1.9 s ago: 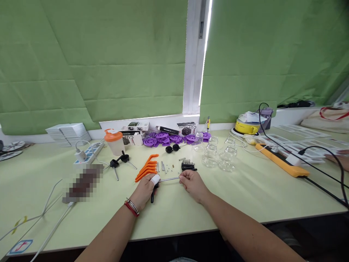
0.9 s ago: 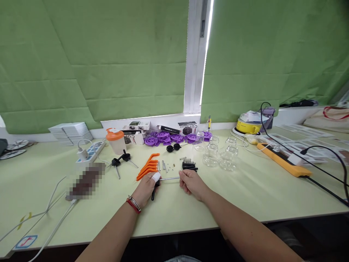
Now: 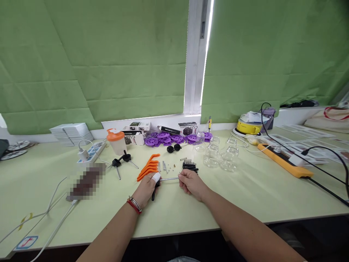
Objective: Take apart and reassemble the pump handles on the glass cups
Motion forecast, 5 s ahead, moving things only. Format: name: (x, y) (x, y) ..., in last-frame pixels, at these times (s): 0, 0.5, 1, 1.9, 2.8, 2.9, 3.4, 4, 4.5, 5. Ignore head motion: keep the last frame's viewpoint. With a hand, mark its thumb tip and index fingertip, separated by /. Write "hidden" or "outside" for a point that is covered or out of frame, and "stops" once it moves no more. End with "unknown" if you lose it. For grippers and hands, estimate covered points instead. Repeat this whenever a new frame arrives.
black pump head with metal stem: (157, 183) (154, 178) (166, 166) (181, 148) stops
black pump head with metal stem: (127, 157) (127, 157) (127, 157) (130, 152) (153, 189) (153, 187) (156, 181) (155, 184) (158, 185) (159, 185)
left hand: (161, 174)/(161, 182) (156, 169)/(159, 174) (167, 160)/(169, 159) (126, 150)/(129, 147) (149, 201)/(152, 203) (155, 197)/(151, 201) (160, 188)/(158, 178) (160, 186)/(159, 183) (162, 188)/(160, 184) (163, 188)/(161, 184)
right hand: (178, 175)/(181, 180) (172, 179)/(177, 182) (167, 171)/(168, 175) (182, 150)/(183, 151) (179, 173)/(177, 175) (182, 180)/(180, 181) (185, 182)/(183, 183) (185, 183)/(182, 182) (185, 180)/(183, 182) (185, 179)/(184, 182)

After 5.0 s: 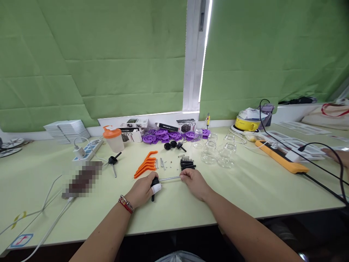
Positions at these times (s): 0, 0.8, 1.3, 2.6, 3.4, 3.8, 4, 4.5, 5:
black pump head with metal stem: (155, 182) (157, 182) (156, 181) (156, 181) (156, 180) (156, 181) (156, 181) (156, 180) (160, 152)
left hand: (160, 185)/(158, 181) (161, 185)/(159, 181) (161, 184)/(159, 180) (161, 184)/(159, 180) (161, 184)/(159, 180) (161, 184)/(159, 180) (160, 184)/(159, 180) (160, 181)/(158, 177) (150, 159)/(147, 153)
right hand: (182, 176)/(182, 179) (182, 170)/(184, 184) (181, 172)/(182, 180) (180, 170)/(181, 179) (180, 170)/(183, 179) (180, 171)/(184, 180) (180, 172)/(182, 179) (179, 173)/(182, 176) (169, 159)/(171, 163)

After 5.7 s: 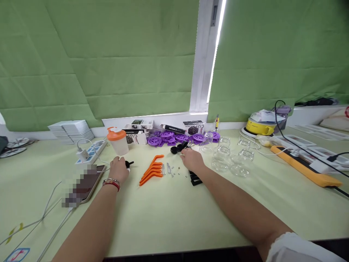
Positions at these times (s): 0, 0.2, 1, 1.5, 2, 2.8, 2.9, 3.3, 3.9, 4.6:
black pump head with metal stem: (127, 164) (127, 165) (159, 172) (156, 179) (161, 194) (160, 192) stops
left hand: (126, 168)/(125, 162) (125, 171)/(125, 166) (162, 178)/(161, 160) (154, 168)/(156, 170) (168, 193)/(168, 186) (166, 189)/(167, 186) (167, 189)/(167, 186) (167, 187)/(166, 186) stops
right hand: (182, 155)/(182, 156) (179, 167)/(179, 168) (177, 188)/(178, 188) (180, 183)/(182, 185) (182, 183)/(184, 185) (185, 182)/(186, 184) (186, 182)/(186, 185) (185, 181)/(187, 185) (184, 177)/(188, 188) (184, 176)/(188, 186)

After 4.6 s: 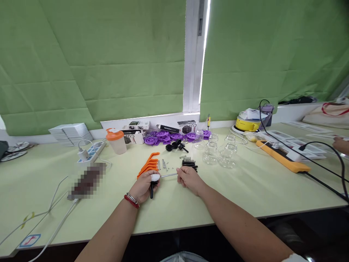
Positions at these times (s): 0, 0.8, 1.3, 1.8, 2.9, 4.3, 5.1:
black pump head with metal stem: (154, 180) (154, 180) (154, 180) (154, 181) (129, 165) stops
black plastic pump spout: hidden hidden hidden hidden hidden (175, 164) (167, 166)
left hand: (160, 176)/(160, 176) (160, 176)/(160, 176) (161, 176)/(160, 176) (161, 176)/(160, 176) (134, 161)/(131, 161) (180, 169)/(183, 163) (172, 170)/(172, 167)
right hand: (176, 168)/(180, 177) (177, 168)/(179, 178) (176, 168)/(179, 179) (176, 170)/(179, 181) (188, 148)/(187, 146) (176, 165)/(175, 166) (189, 161)/(185, 162)

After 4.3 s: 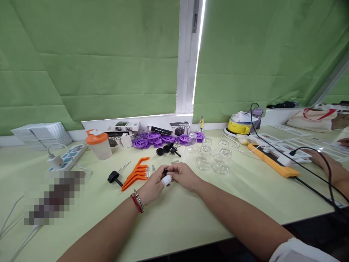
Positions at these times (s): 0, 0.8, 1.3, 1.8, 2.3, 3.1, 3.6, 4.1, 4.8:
black plastic pump spout: (166, 173) (156, 176) (156, 175) (157, 175) (157, 175) (152, 174) (152, 175) (152, 175) (147, 187)
left hand: (171, 180)/(174, 172) (162, 180)/(163, 177) (163, 180)/(163, 177) (163, 181)/(164, 177) (166, 181)/(166, 175) (158, 179)/(158, 176) (159, 179)/(159, 176) (160, 179)/(160, 175) (154, 178)/(150, 182)
right hand: (167, 174)/(166, 176) (182, 168)/(177, 168) (180, 168)/(178, 169) (179, 167)/(178, 169) (161, 172)/(159, 174) (175, 162)/(172, 165) (155, 163)/(157, 158) (154, 168)/(153, 169) (179, 163)/(176, 163)

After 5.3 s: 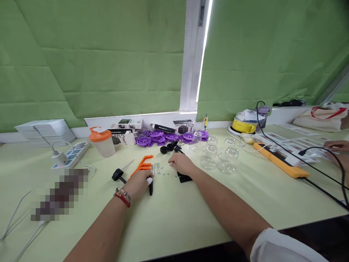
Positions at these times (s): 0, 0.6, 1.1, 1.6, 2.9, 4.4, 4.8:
black plastic pump spout: (186, 180) (186, 180) (186, 180) (186, 184) (168, 180) stops
left hand: (152, 180)/(153, 182) (149, 176)/(152, 177) (175, 186)/(179, 183) (178, 189)/(181, 188) (169, 179)/(171, 178) stops
right hand: (171, 164)/(169, 164) (167, 166)/(165, 167) (179, 158)/(179, 160) (184, 159)/(184, 160) (168, 173)/(167, 174) (183, 159)/(176, 151) (169, 173)/(162, 165)

